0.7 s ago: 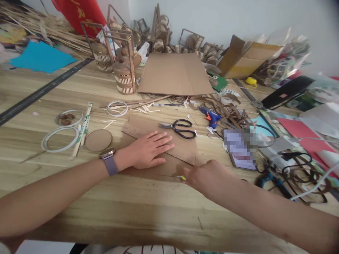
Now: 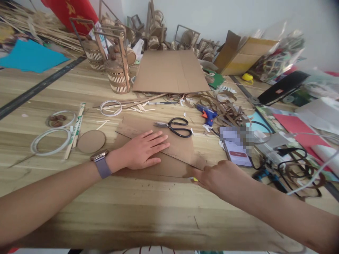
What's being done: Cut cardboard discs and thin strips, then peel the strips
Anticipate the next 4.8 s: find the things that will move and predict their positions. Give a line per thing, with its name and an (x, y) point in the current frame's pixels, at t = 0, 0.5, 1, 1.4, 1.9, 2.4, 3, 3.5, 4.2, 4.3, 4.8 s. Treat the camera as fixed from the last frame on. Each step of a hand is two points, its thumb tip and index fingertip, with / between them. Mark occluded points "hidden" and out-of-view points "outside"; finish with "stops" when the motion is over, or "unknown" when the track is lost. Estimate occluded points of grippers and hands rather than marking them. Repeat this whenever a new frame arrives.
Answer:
yellow and black utility knife: (197, 180) (207, 181) (212, 182) (215, 182) (176, 177) (164, 175) (181, 178) (207, 181) (183, 181) (172, 177) (153, 171)
left hand: (160, 161)/(169, 145) (160, 160)/(168, 145) (159, 160)/(168, 144) (160, 160)/(169, 145) (161, 157)/(169, 144) (162, 158)/(169, 144) (161, 159)/(169, 145) (160, 158)/(169, 145) (172, 155)/(177, 139) (166, 149)/(171, 136) (157, 153)/(161, 138)
right hand: (202, 176)/(196, 174) (212, 176)/(207, 177) (208, 180)/(210, 178) (211, 180)/(214, 179) (174, 178)/(180, 176) (169, 176)/(169, 174) (191, 174)/(183, 173) (211, 175)/(207, 176) (179, 181)/(186, 181) (171, 179)/(176, 177) (152, 175)/(156, 169)

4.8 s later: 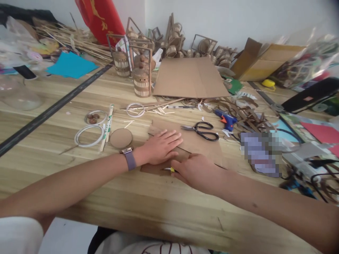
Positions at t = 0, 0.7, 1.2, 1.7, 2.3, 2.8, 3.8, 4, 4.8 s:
yellow and black utility knife: (175, 171) (171, 171) (177, 174) (187, 177) (209, 179) (187, 174) (190, 175) (205, 178) (164, 169)
left hand: (178, 154)/(181, 140) (180, 159)/(182, 141) (180, 161)/(183, 141) (179, 161)/(183, 141) (179, 161)/(183, 142) (180, 158)/(183, 142) stops
right hand: (174, 174)/(177, 169) (183, 172)/(174, 165) (192, 172)/(182, 171) (202, 173)/(194, 176) (214, 174)/(209, 175) (187, 174)/(192, 173) (194, 172)/(192, 172) (210, 172)/(204, 173) (165, 169)/(169, 168)

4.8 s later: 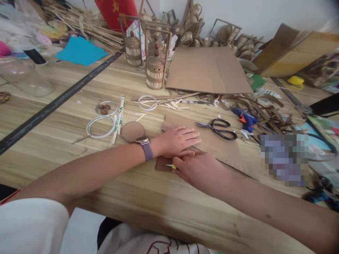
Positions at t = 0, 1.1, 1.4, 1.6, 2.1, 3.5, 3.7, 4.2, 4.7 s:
yellow and black utility knife: (176, 167) (176, 169) (188, 173) (199, 177) (180, 170) (211, 175) (211, 169) (172, 168) (172, 169)
right hand: (177, 167)/(181, 166) (186, 165)/(184, 169) (204, 170)/(192, 168) (211, 173)/(201, 171) (181, 170)/(186, 168) (215, 174)/(214, 172) (205, 171)/(205, 167) (176, 168)/(180, 168) (178, 168)/(180, 168)

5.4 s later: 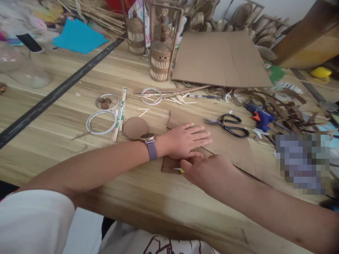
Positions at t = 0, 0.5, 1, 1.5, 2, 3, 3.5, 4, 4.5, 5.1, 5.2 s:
yellow and black utility knife: (183, 171) (179, 171) (182, 171) (185, 172) (227, 182) (223, 130) (241, 117) (261, 131) stops
rectangular cardboard sheet with printed back: (211, 148) (211, 148) (211, 148) (211, 148) (211, 148) (218, 142) (224, 140) (223, 145) (254, 155) (281, 154) (271, 146)
long tapered cardboard offcut: (183, 126) (183, 126) (183, 126) (183, 126) (183, 126) (206, 110) (225, 95) stops
black scissors: (227, 124) (227, 124) (227, 124) (227, 124) (227, 124) (238, 112) (253, 101) (260, 102) stops
left hand: (202, 157)/(210, 140) (202, 155)/(210, 141) (200, 152)/(211, 141) (202, 157)/(210, 141) (201, 155)/(210, 140) (197, 159)/(200, 143) (186, 157)/(188, 143) (170, 140)/(168, 131) (179, 156)/(171, 139) (215, 110)/(198, 117) (212, 105)/(196, 112)
right hand: (202, 167)/(195, 170) (183, 167)/(189, 169) unknown

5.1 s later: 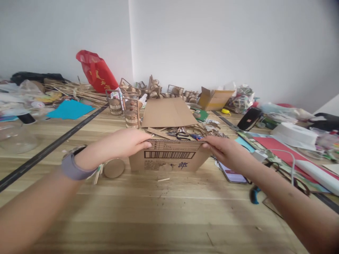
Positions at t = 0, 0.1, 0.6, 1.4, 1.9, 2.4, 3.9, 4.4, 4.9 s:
yellow and black utility knife: (184, 150) (184, 150) (184, 150) (184, 150) (184, 150) (184, 150) (206, 162) (236, 210) (245, 219)
rectangular cardboard sheet with printed back: (169, 155) (169, 154) (170, 155) (169, 176) (172, 148) (170, 181) (165, 179) stops
left hand: (151, 143)/(148, 148) (151, 142)/(147, 146) (153, 140)/(146, 146) (153, 148)/(150, 152) (157, 130)/(155, 132) (142, 204)/(148, 205) (160, 212)/(172, 194) (159, 212)/(171, 195) (158, 213)/(169, 192)
right hand: (204, 143)/(198, 145) (203, 141)/(195, 141) (204, 143)/(195, 140) (194, 150)/(193, 152) (196, 132)/(193, 133) (210, 212)/(196, 212) (209, 164)/(200, 167) (241, 219)/(232, 230) (248, 216)/(246, 239)

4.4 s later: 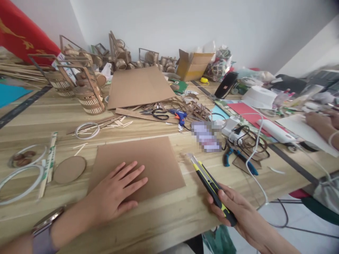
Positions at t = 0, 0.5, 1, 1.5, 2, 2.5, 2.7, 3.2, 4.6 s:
yellow and black utility knife: (212, 188) (221, 197) (208, 167) (202, 163) (206, 175) (211, 190) (210, 185) (208, 186) (204, 190)
rectangular cardboard sheet with printed back: (136, 169) (136, 169) (136, 169) (136, 169) (136, 169) (138, 168) (139, 164) stops
left hand: (136, 201)/(148, 181) (136, 202)/(146, 179) (135, 204)/(146, 176) (137, 203)/(149, 176) (151, 198)/(164, 181) (152, 194)/(165, 183) (153, 187)/(164, 175) (154, 186)/(165, 174) (142, 169)/(152, 162)
right hand: (215, 189)/(207, 198) (222, 187)/(218, 203) (212, 173)/(204, 162) (205, 168)/(197, 159) (214, 178)/(201, 169) (219, 196)/(203, 180) (216, 190)/(200, 176) (210, 192)/(200, 176) (205, 195)/(201, 179)

